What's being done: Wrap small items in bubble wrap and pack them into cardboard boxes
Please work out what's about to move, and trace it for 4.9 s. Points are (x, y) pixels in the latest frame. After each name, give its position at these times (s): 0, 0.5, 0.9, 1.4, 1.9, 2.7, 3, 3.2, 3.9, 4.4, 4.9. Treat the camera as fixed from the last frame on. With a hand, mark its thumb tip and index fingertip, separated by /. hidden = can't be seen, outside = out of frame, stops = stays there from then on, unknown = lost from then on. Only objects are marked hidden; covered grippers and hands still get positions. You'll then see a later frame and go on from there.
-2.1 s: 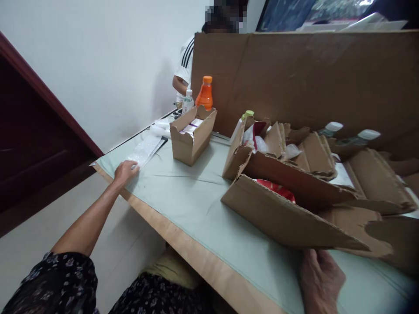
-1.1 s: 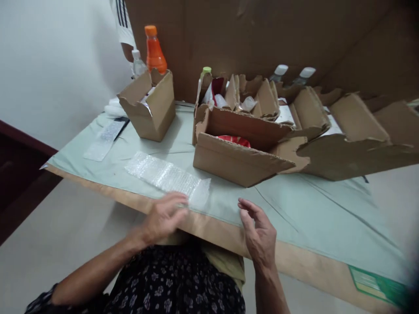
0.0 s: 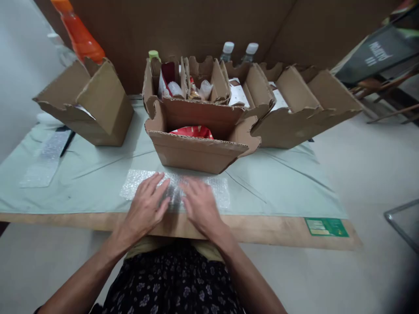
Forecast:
bubble wrap strip: (175, 189) (179, 190) (173, 199) (151, 201) (148, 180) (143, 190) (142, 188) (144, 192) (148, 193) (140, 204) (219, 180)
left hand: (164, 196)/(169, 182) (130, 188)/(126, 179) (128, 183)/(127, 177) (130, 198)/(142, 179) (135, 197)/(135, 182) (139, 211)/(143, 202) (139, 209)/(139, 197) (138, 214)/(141, 204) (137, 194)/(137, 185) (133, 205)/(139, 191) (158, 190)/(152, 157)
right hand: (189, 195)/(183, 184) (238, 192)/(238, 184) (211, 208)/(211, 196) (168, 233)/(163, 216) (170, 203)/(164, 189) (159, 204)/(154, 197) (157, 210)/(150, 206) (155, 205)/(149, 201) (155, 202)/(150, 189) (158, 208)/(151, 202) (234, 183)/(233, 175)

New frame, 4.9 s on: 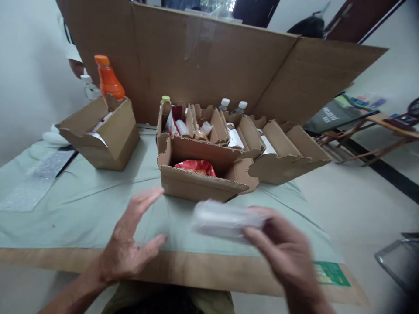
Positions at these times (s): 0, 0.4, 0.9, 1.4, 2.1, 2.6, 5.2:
bubble wrap strip: (226, 222) (222, 173) (143, 120) stops
cardboard box with red snack bags: (203, 174) (207, 172) (205, 172) (195, 206) (168, 203) (115, 184) (139, 137)
left hand: (162, 226)/(162, 193) (178, 175)/(191, 161) (169, 184)/(156, 155) (158, 236)/(150, 208) (139, 254)/(115, 216) (134, 250)/(99, 229) (128, 178)/(124, 169)
right hand: (239, 225)/(237, 216) (218, 167)/(226, 168) (271, 174)/(269, 168) (224, 239)/(232, 205) (198, 235)/(209, 201) (143, 177)/(152, 155) unknown

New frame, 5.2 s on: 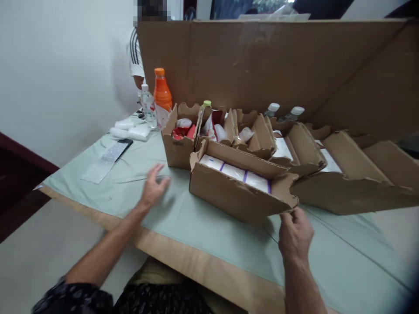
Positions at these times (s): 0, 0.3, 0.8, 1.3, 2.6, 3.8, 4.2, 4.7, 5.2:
bubble wrap sheet: (105, 161) (115, 153) (138, 182) (229, 242) (224, 237) (220, 241) (226, 241) (211, 233) (223, 235)
left hand: (167, 174)/(164, 165) (114, 165)/(111, 164) (121, 190)/(122, 189) (205, 242)/(216, 248) (203, 226)/(210, 206) (198, 252)/(210, 237) (191, 223)/(195, 209) (201, 241)/(207, 217) (201, 232)/(206, 221)

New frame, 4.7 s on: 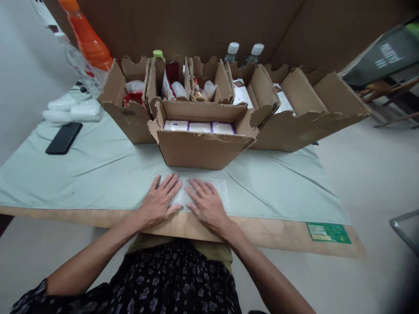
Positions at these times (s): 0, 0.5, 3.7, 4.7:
bubble wrap sheet: (185, 194) (195, 192) (205, 123) (11, 140)
cardboard box with white and purple packs: (200, 137) (200, 137) (200, 137) (252, 146)
left hand: (178, 203)/(181, 181) (177, 196)/(181, 186) (166, 113)/(173, 111) (188, 177)/(161, 121)
right hand: (193, 200)/(189, 187) (215, 196)/(209, 186) (272, 99)/(260, 112) (287, 174)/(336, 130)

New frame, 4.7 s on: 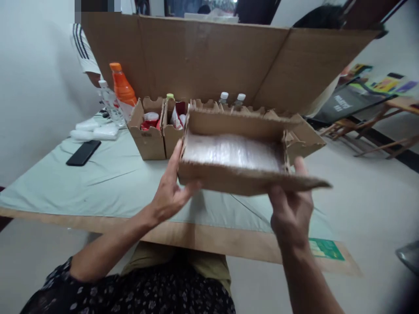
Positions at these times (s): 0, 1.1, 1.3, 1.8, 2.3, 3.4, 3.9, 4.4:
cardboard box with white and purple packs: (236, 157) (77, 159) (80, 148) (151, 124) stops
left hand: (195, 177)/(177, 140) (119, 199)/(77, 187) (122, 190)/(86, 176) (135, 163)/(124, 155) (162, 179)/(155, 166) unknown
right hand: (260, 176)/(286, 150) (120, 160)/(128, 145) (121, 173)/(124, 159) (136, 175)/(130, 168) (205, 228)/(201, 228) (280, 141)/(275, 136) (276, 150)/(278, 147) (292, 149)/(288, 148)

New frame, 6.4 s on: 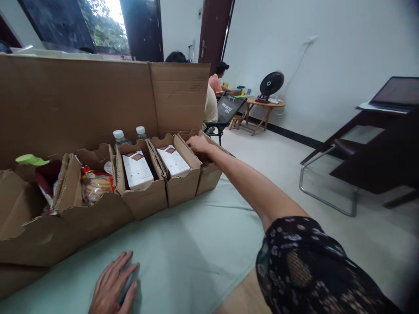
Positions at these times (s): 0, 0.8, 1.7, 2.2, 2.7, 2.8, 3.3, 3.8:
bubble wrap sheet: hidden (123, 295) outside outside outside outside stops
folded bubble wrap piece: hidden hidden hidden hidden hidden (170, 179) outside outside
left hand: (131, 282)/(137, 266) outside/(123, 302) outside/(45, 306) outside outside outside outside outside

